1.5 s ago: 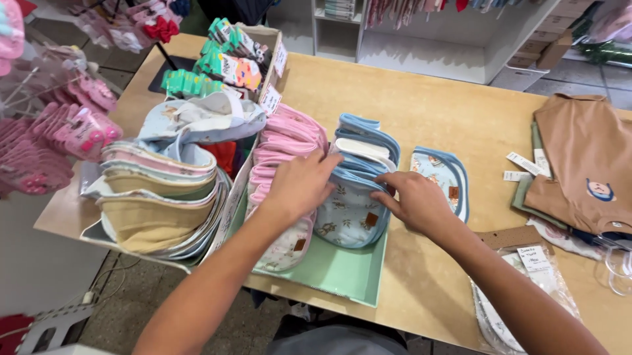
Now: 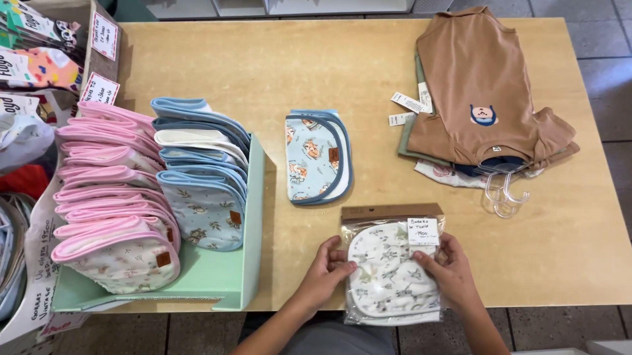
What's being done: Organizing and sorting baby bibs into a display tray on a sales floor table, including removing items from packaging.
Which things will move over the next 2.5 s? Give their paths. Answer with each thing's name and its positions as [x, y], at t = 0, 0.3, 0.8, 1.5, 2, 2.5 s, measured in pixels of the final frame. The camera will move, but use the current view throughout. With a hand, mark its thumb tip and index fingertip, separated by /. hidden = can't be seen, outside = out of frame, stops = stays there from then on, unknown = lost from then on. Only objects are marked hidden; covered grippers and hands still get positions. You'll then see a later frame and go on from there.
blue animal-print bib set: [318, 157] [318, 157] [319, 156] [324, 177] [347, 238] [344, 231]
white bibs in clear plastic package: [392, 266] [390, 267] [396, 245] [391, 247] [396, 236] [396, 236]
left hand: [354, 265]/[340, 240] [358, 256]/[358, 242] [319, 189]/[287, 169] [310, 205]/[305, 186] [311, 226]/[339, 219] [319, 232]/[322, 218]
right hand: [416, 257]/[426, 242] [421, 258]/[428, 240] [423, 239]/[439, 223] [412, 232]/[432, 221] [362, 235]/[371, 224] [360, 238]/[363, 218]

